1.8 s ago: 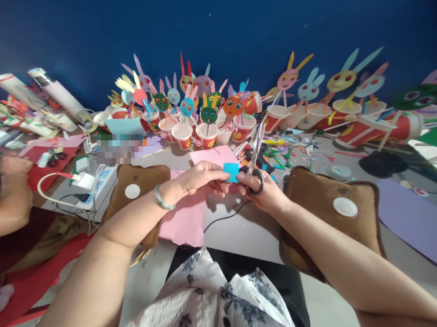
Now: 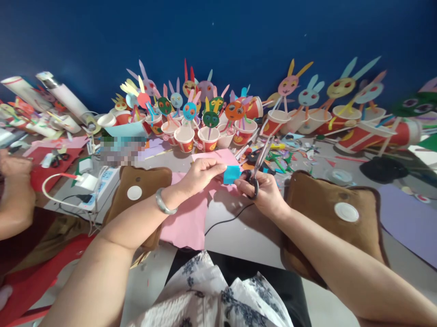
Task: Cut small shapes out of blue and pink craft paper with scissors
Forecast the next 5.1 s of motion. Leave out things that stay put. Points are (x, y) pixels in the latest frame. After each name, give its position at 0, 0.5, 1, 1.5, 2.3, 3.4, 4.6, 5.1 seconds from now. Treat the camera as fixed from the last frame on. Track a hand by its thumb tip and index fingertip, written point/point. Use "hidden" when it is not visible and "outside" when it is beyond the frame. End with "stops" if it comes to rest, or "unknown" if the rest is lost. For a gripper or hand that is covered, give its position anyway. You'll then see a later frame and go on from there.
black-handled scissors: (257, 168) (258, 168) (258, 166) (258, 166) (258, 167) (258, 164) (270, 168) (270, 168)
left hand: (231, 165)/(227, 174) (235, 180)/(232, 176) (233, 174)/(227, 176) (230, 164)/(224, 174) (230, 177)/(226, 177) (227, 172)/(226, 177) (237, 176)/(227, 176) (236, 177)/(228, 180)
right hand: (234, 181)/(239, 189) (235, 179)/(241, 189) (236, 177)/(241, 189) (235, 179)/(241, 190) (235, 178)/(241, 186) (240, 173)/(245, 188) (238, 177)/(248, 175) (239, 177)/(247, 176)

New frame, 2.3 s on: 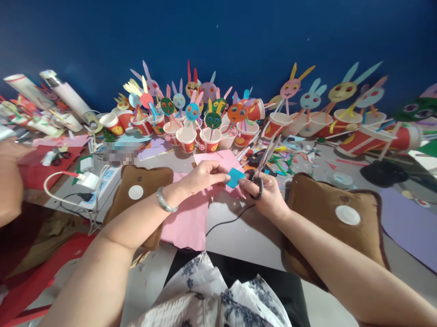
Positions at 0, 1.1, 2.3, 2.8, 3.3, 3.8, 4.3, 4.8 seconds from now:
black-handled scissors: (260, 168) (260, 166) (272, 170) (272, 170) (271, 171) (271, 170) (267, 171) (260, 173)
right hand: (237, 179)/(243, 187) (242, 174)/(247, 189) (240, 178)/(250, 177) (241, 178)/(249, 178) (240, 179)/(249, 177) (239, 180)/(247, 179) (237, 181)/(246, 180) (231, 188)/(240, 184)

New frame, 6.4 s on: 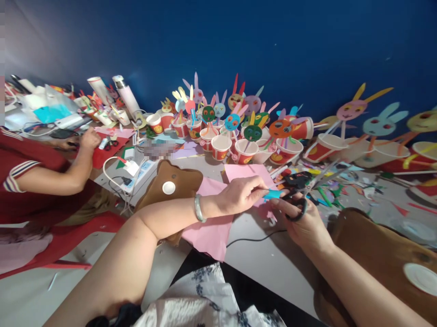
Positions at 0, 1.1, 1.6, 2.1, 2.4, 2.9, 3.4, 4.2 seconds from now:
black-handled scissors: (305, 192) (304, 192) (299, 194) (306, 194) (311, 194) (305, 195) (316, 191) (322, 196)
left hand: (268, 191)/(262, 194) (268, 193)/(264, 195) (271, 198)/(267, 199) (270, 194)/(265, 196) (269, 188)/(262, 192) (271, 191)/(262, 194) (267, 182)/(259, 185) (264, 184)/(271, 180)
right hand: (270, 198)/(280, 196) (269, 198)/(275, 192) (263, 204)/(277, 200) unknown

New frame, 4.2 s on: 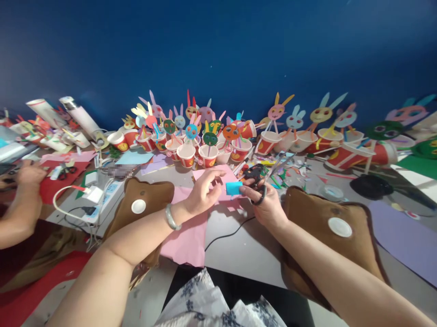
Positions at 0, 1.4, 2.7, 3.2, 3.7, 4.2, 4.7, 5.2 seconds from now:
black-handled scissors: (266, 182) (261, 185) (246, 203) (260, 187) (264, 183) (261, 183) stops
left hand: (222, 182)/(228, 177) (231, 186)/(227, 188) (231, 184)/(225, 189) (231, 182)/(225, 187) (235, 192)/(228, 194) (231, 186)/(222, 189) (228, 183)/(221, 186) (224, 176)/(222, 185)
right hand: (240, 187)/(246, 185) (236, 189)/(241, 189) (236, 196)/(235, 194) (236, 188)/(241, 185) (240, 185)/(245, 184) (237, 187)/(240, 185) stops

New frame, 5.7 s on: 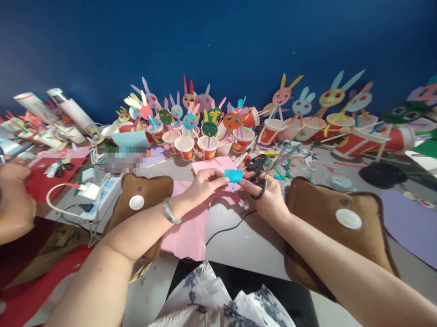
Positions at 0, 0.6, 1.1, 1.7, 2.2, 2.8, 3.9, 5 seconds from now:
left hand: (232, 178)/(225, 182) (237, 182)/(228, 187) (236, 181)/(227, 186) (233, 177)/(225, 183) (237, 186)/(229, 187) (227, 180)/(225, 183) (231, 178)/(223, 183) (228, 185)/(225, 189)
right hand: (239, 179)/(245, 178) (233, 186)/(239, 183) (235, 184)/(242, 182) (238, 181)/(243, 175) (233, 186)/(242, 180) (237, 182)/(246, 178) stops

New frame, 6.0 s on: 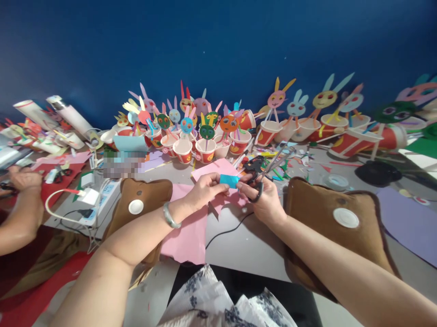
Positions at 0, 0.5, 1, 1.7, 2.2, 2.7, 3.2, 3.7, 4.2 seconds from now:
small blue paper piece: (229, 181) (231, 183) (230, 184) (217, 172) stops
black-handled scissors: (262, 177) (263, 177) (263, 177) (239, 184) (231, 188) stops
left hand: (233, 185)/(227, 185) (234, 188)/(228, 190) (236, 187)/(228, 189) (222, 169)/(219, 171) (225, 170)/(219, 174) stops
right hand: (237, 183)/(243, 181) (237, 183)/(243, 179) (235, 186)/(242, 181) (229, 193)/(225, 190) (221, 201)/(222, 207) (222, 200)/(222, 208) (222, 199)/(223, 206) (222, 197)/(225, 209) (221, 196)/(225, 210)

